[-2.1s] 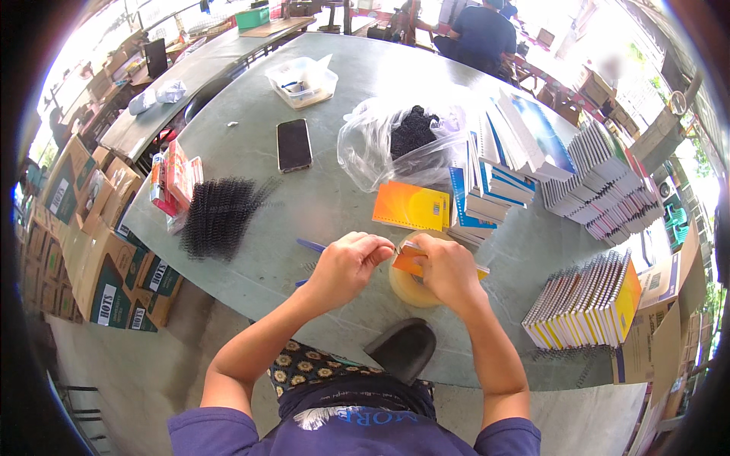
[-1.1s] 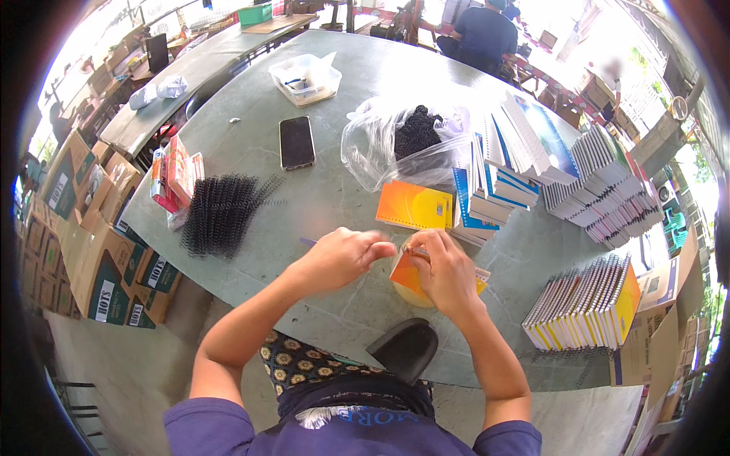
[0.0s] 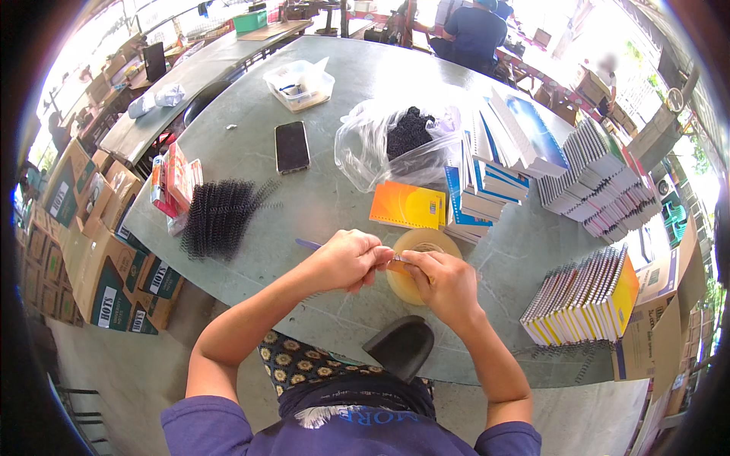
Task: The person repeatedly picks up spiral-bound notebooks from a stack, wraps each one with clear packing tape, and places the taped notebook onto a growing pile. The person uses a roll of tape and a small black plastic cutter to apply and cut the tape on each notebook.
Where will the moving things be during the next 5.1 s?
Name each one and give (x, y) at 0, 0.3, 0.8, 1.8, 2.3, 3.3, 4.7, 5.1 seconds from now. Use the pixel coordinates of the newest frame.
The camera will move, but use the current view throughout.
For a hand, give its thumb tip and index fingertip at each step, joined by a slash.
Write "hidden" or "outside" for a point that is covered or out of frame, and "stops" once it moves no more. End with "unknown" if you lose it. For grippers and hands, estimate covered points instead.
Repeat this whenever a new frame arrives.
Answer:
yellow-orange notebook: (411, 267) (417, 264) (438, 259) (449, 269) (459, 280) (452, 278) (675, 290) (637, 305)
black rubber pad: (401, 345) (401, 345) (386, 264) (425, 252) (442, 271) (387, 338) stops
black spiral coil: (390, 255) (378, 247) (407, 244) (437, 261) (442, 267) (454, 278) hidden (622, 271)
left hand: (387, 267)/(379, 269) (387, 254)/(376, 243) (375, 261)/(388, 239) (413, 246)/(427, 226) (441, 248)/(454, 230) (453, 286)/(460, 265) (635, 286)/(658, 289) (606, 324)/(620, 305)
right hand: (412, 268)/(409, 258) (427, 268)/(427, 260) (448, 264)/(448, 252) (442, 275)/(442, 261) (434, 284)/(432, 267) (452, 290)/(453, 281) (529, 313)/(521, 300) (635, 336)/(646, 310)

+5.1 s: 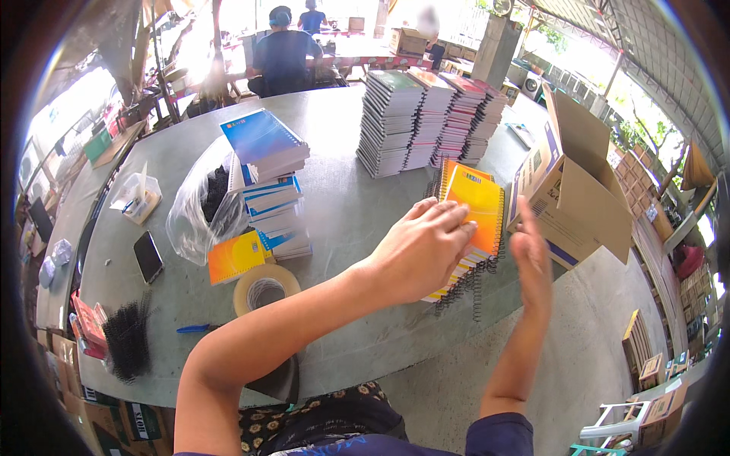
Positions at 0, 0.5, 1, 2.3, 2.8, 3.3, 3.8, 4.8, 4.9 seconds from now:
yellow-orange notebook: (474, 210) (466, 206) (469, 203) (460, 204) stops
yellow-orange notebook: (237, 255) (237, 255) (237, 255) (244, 270) (262, 298) stops
left hand: (461, 249)/(469, 220) (442, 164)/(451, 174) (446, 253)/(454, 203) (212, 292)/(216, 279) (149, 331)/(141, 326) (141, 319)/(136, 309) (222, 305)/(223, 298) (217, 304)/(210, 295) (224, 297)/(217, 290)
right hand: (515, 236)/(523, 199) (495, 196)/(496, 172) (488, 186)/(481, 169) (255, 292)/(243, 271) (261, 298)/(258, 293) (247, 294)/(239, 286) (249, 289)/(243, 282) (236, 297)/(235, 286) (234, 295)/(230, 282)

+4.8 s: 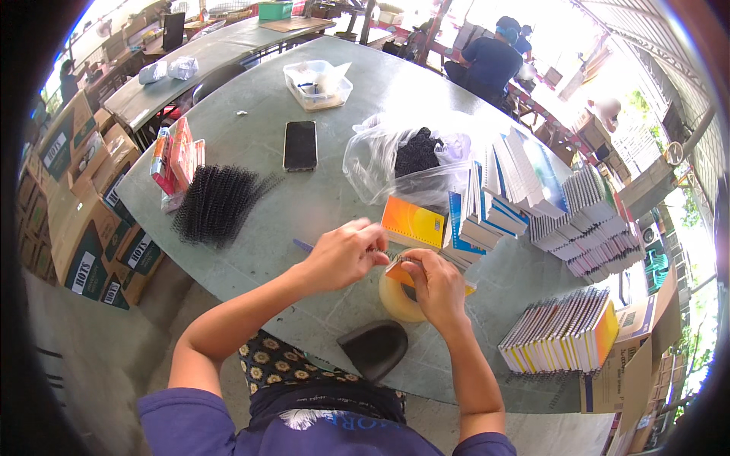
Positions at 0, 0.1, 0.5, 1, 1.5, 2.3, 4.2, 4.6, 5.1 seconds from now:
yellow-orange notebook: (413, 276) (422, 276) (422, 274) (432, 283) (440, 285) (440, 286) (414, 265) (643, 330) (611, 321)
black rubber pad: (375, 348) (375, 348) (382, 348) (406, 256) (425, 271) (427, 296) (389, 352) stops
black spiral coil: (388, 255) (399, 255) (352, 245) (414, 267) (433, 274) (436, 274) (418, 254) (640, 323) (604, 311)
left hand: (383, 258)/(378, 243) (395, 257)/(388, 244) (384, 347)/(392, 327) (392, 251)/(413, 232) (415, 258)/(430, 243) (428, 271)/(445, 259) (453, 304)/(456, 298) (466, 287)/(481, 266) (398, 221)/(399, 217)
right hand: (407, 265)/(413, 256) (406, 263)/(414, 251) (429, 278)/(432, 267) (431, 290)/(434, 275) (431, 289)/(432, 274) (427, 296)/(428, 282) (442, 301)/(442, 292) (607, 352)/(620, 338) (593, 339)/(598, 326)

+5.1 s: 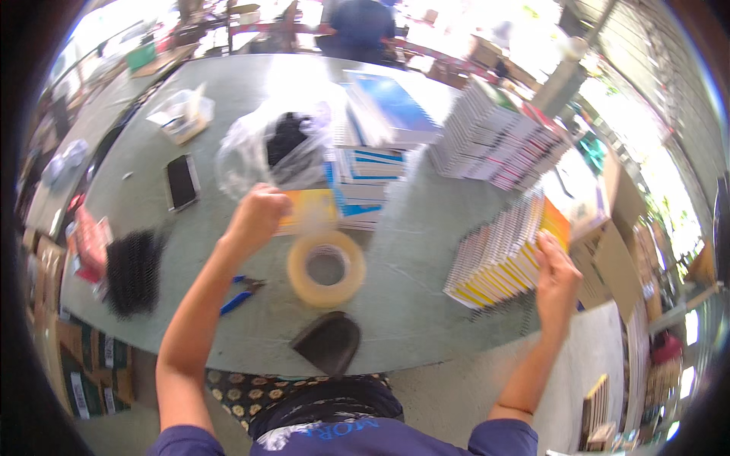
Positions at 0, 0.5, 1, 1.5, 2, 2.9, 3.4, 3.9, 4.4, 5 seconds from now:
yellow-orange notebook: (301, 210) (299, 213) (318, 259) (307, 261) (307, 264) (318, 258) (335, 260) (337, 265) (351, 267) (337, 263)
black rubber pad: (328, 342) (328, 342) (328, 342) (328, 342) (328, 342) (338, 342) (270, 244) (293, 249) (329, 277) (327, 341)
black spiral coil: hidden hidden hidden (266, 259) (276, 254) (254, 244) (310, 254) (322, 258) (329, 258) (340, 258)
left hand: (287, 215)/(287, 210) (278, 233)/(284, 222) (161, 253)/(155, 255) (254, 261)/(254, 253) (278, 255)/(274, 252) (335, 333)/(331, 314) (271, 257)/(279, 232) (296, 259)/(302, 243) (321, 266)/(331, 247) (332, 276)/(339, 256)
right hand: (540, 251)/(541, 236) (370, 258)/(369, 233) (334, 260)/(328, 248) (312, 256)/(308, 241) (312, 257)/(304, 250) (310, 253)/(308, 240) (345, 264)/(341, 250) (340, 271)/(335, 259) (338, 278)/(330, 261) (345, 266)/(341, 247)

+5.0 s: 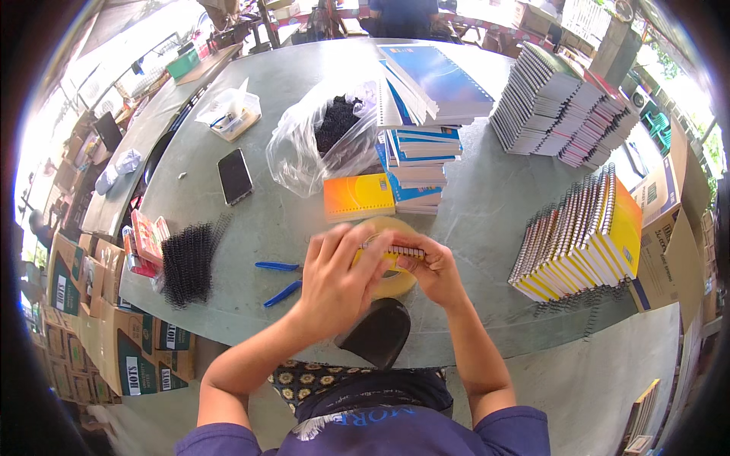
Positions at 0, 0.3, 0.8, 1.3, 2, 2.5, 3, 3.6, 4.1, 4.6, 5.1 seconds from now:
yellow-orange notebook: (386, 255) (368, 253) (359, 251) (425, 251) (629, 222) (622, 221) stops
yellow-orange notebook: (358, 194) (358, 194) (358, 194) (358, 194) (358, 194) (358, 195) (403, 220) (379, 246) (378, 247) (374, 251) (374, 257)
black spiral coil: (390, 249) (369, 244) (355, 241) (429, 226) (611, 196) hidden hidden hidden hidden hidden hidden
black spiral coil: hidden hidden hidden hidden hidden hidden hidden (219, 197) (342, 243) (340, 237) (335, 244)
left hand: (381, 269)/(388, 248) (409, 259)/(413, 240) (414, 267)/(417, 259) (388, 234)/(393, 216) (596, 262)/(615, 234) (335, 223)/(338, 213) (246, 226)/(244, 225) (224, 209)/(226, 205) (343, 251)/(341, 244) (341, 236)/(332, 229) (339, 242)/(333, 239)
right hand: (396, 257)/(391, 236) (405, 266)/(400, 257) (411, 266)/(402, 258) (461, 263)/(457, 243) (496, 274)/(489, 262) (434, 282)/(429, 271) (403, 224)/(392, 213) (371, 240)/(369, 228) (370, 237)/(367, 228) (374, 241)/(361, 233) (369, 250)/(360, 241)

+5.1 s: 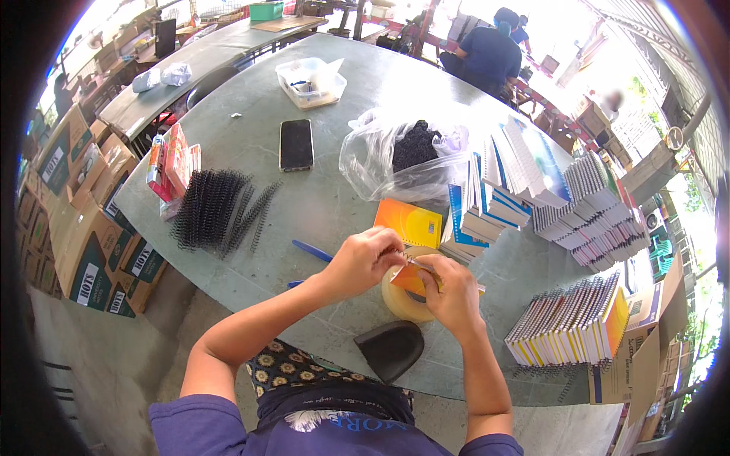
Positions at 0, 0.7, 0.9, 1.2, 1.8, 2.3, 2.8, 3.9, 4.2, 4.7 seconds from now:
yellow-orange notebook: (420, 279) (414, 281) (421, 280) (423, 280) (428, 270) (446, 280) (417, 273) (413, 281) (419, 284) (425, 283)
black rubber pad: (390, 349) (390, 349) (390, 349) (390, 349) (386, 286) (401, 317) (367, 336) (367, 336) (367, 336) (389, 326)
black spiral coil: (399, 255) (401, 257) (400, 261) (411, 260) (355, 230) hidden hidden hidden hidden (342, 271)
left hand: (405, 256)/(399, 250) (401, 261)/(408, 247) (392, 268)/(393, 255) (413, 275)/(404, 262) (384, 281)/(397, 266) (409, 290)/(419, 267) (405, 248)/(414, 233) (398, 262)/(399, 255) (395, 276)/(396, 272) (390, 325)/(388, 302)
right hand: (425, 272)/(420, 262) (415, 275)/(418, 258) (421, 277)/(426, 263) (431, 282)/(438, 265) (434, 277)/(437, 265) (449, 274)/(451, 262) (419, 269)/(424, 252) (427, 272)/(425, 260) (427, 275)/(428, 267) (443, 288)/(446, 276)

